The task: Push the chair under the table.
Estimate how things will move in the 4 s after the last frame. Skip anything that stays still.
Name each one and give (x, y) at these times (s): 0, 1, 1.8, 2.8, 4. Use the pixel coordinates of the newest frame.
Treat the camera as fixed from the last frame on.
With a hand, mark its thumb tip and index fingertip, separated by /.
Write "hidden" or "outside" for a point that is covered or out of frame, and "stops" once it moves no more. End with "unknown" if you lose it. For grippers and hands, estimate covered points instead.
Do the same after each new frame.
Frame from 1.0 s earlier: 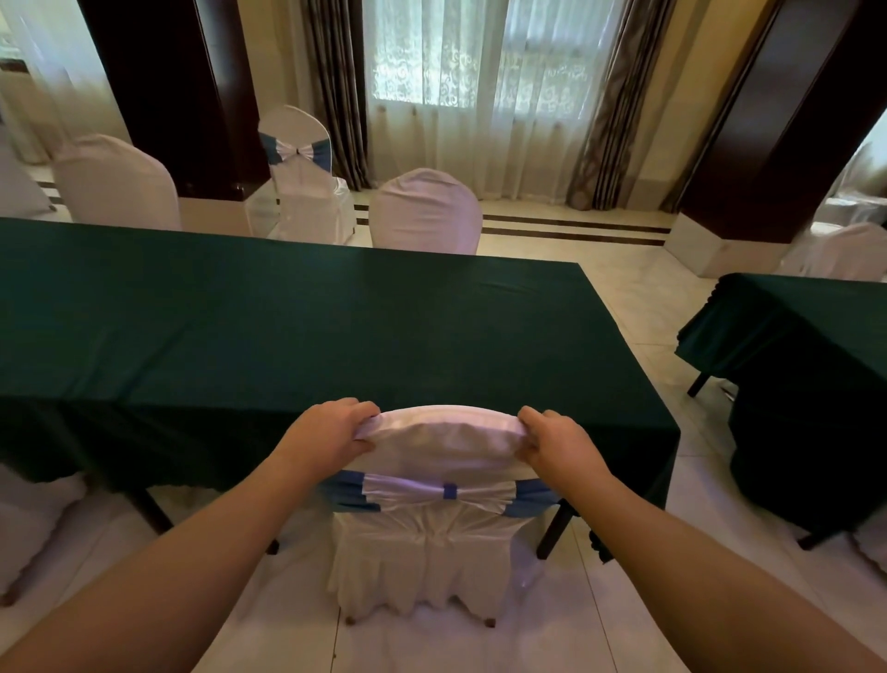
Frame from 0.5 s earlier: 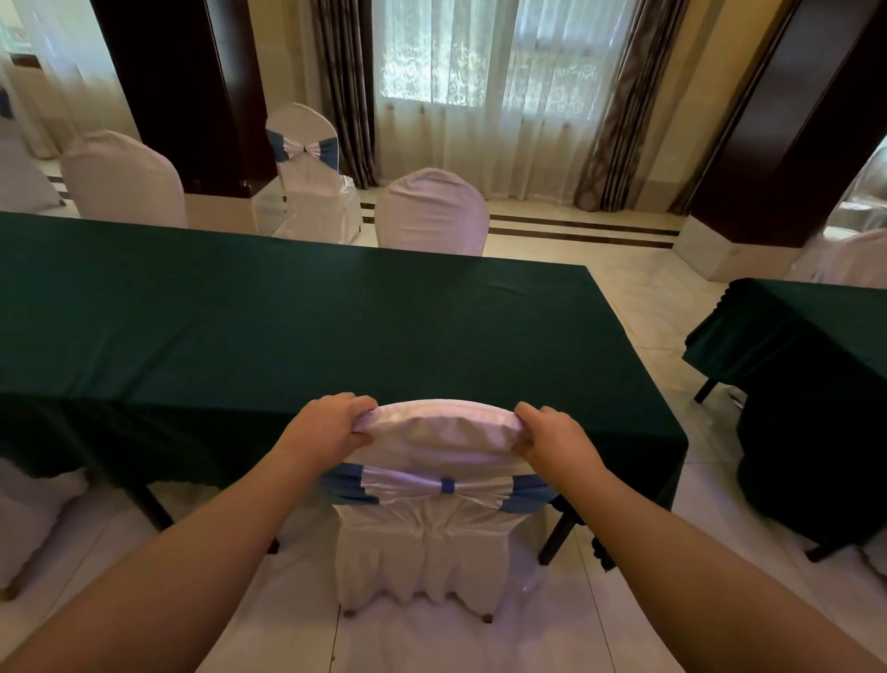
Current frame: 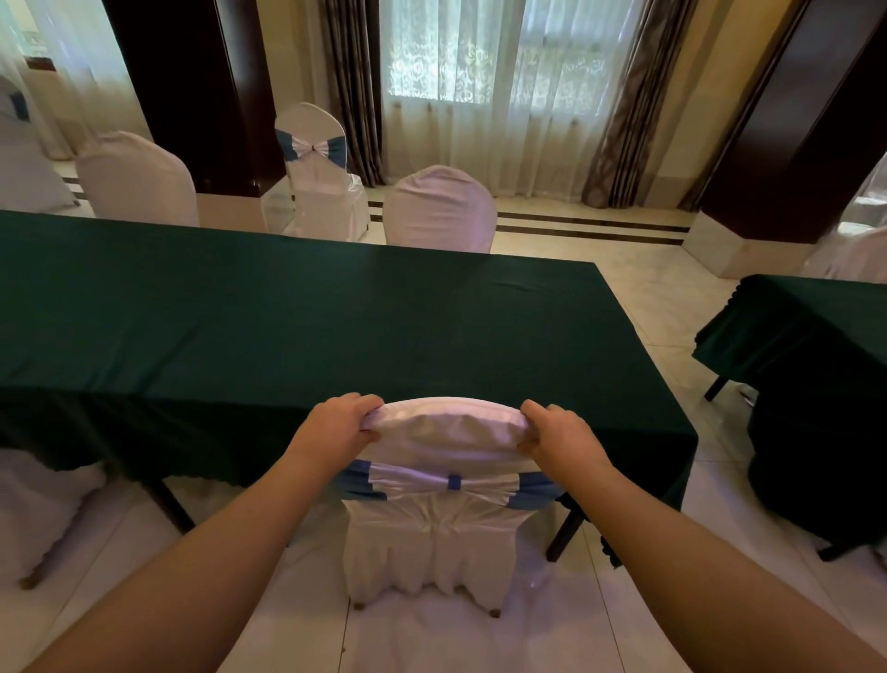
white-covered chair with blue sash: (39, 511) (39, 511) (39, 511) (39, 511) outside
left hand: (376, 430)/(380, 411) (369, 419)/(342, 340) outside outside outside
right hand: (525, 439)/(526, 427) (438, 405)/(465, 345) (176, 454)/(189, 350) outside outside

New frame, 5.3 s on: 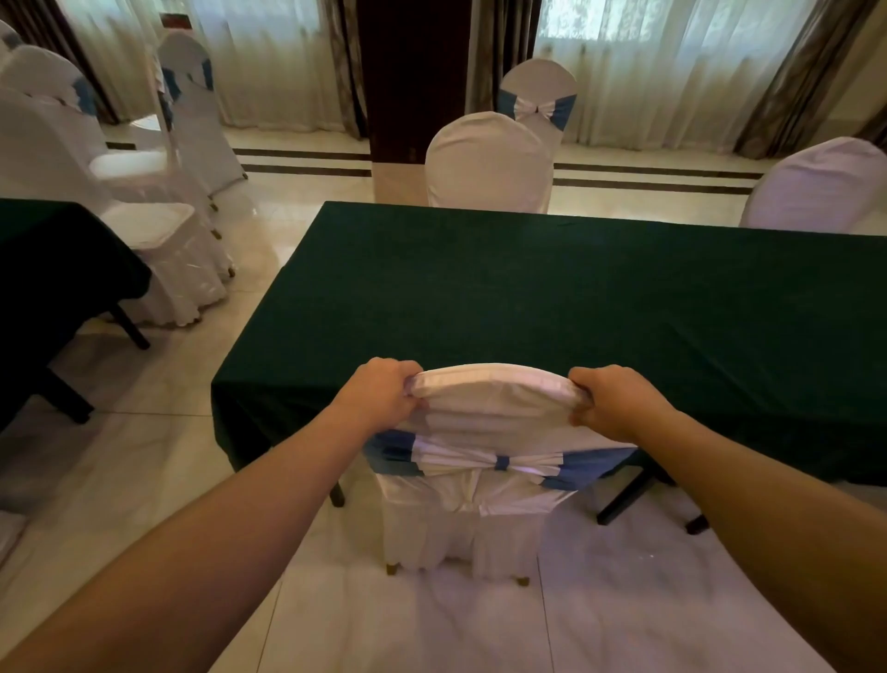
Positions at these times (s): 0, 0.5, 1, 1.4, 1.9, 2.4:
white-covered chair with blue sash: (478, 469) (489, 463) (500, 461) (514, 462) (519, 467) (499, 458)
left hand: (426, 399)/(422, 379) (438, 393)/(432, 377) (451, 391)/(443, 378) (474, 391)/(466, 378) (456, 407)/(458, 391) (426, 396)/(429, 381)
right hand: (570, 414)/(573, 400) (578, 405)/(580, 388) (593, 403)/(598, 388) (617, 407)/(625, 393) (635, 416)/(637, 394) (603, 403)/(605, 382)

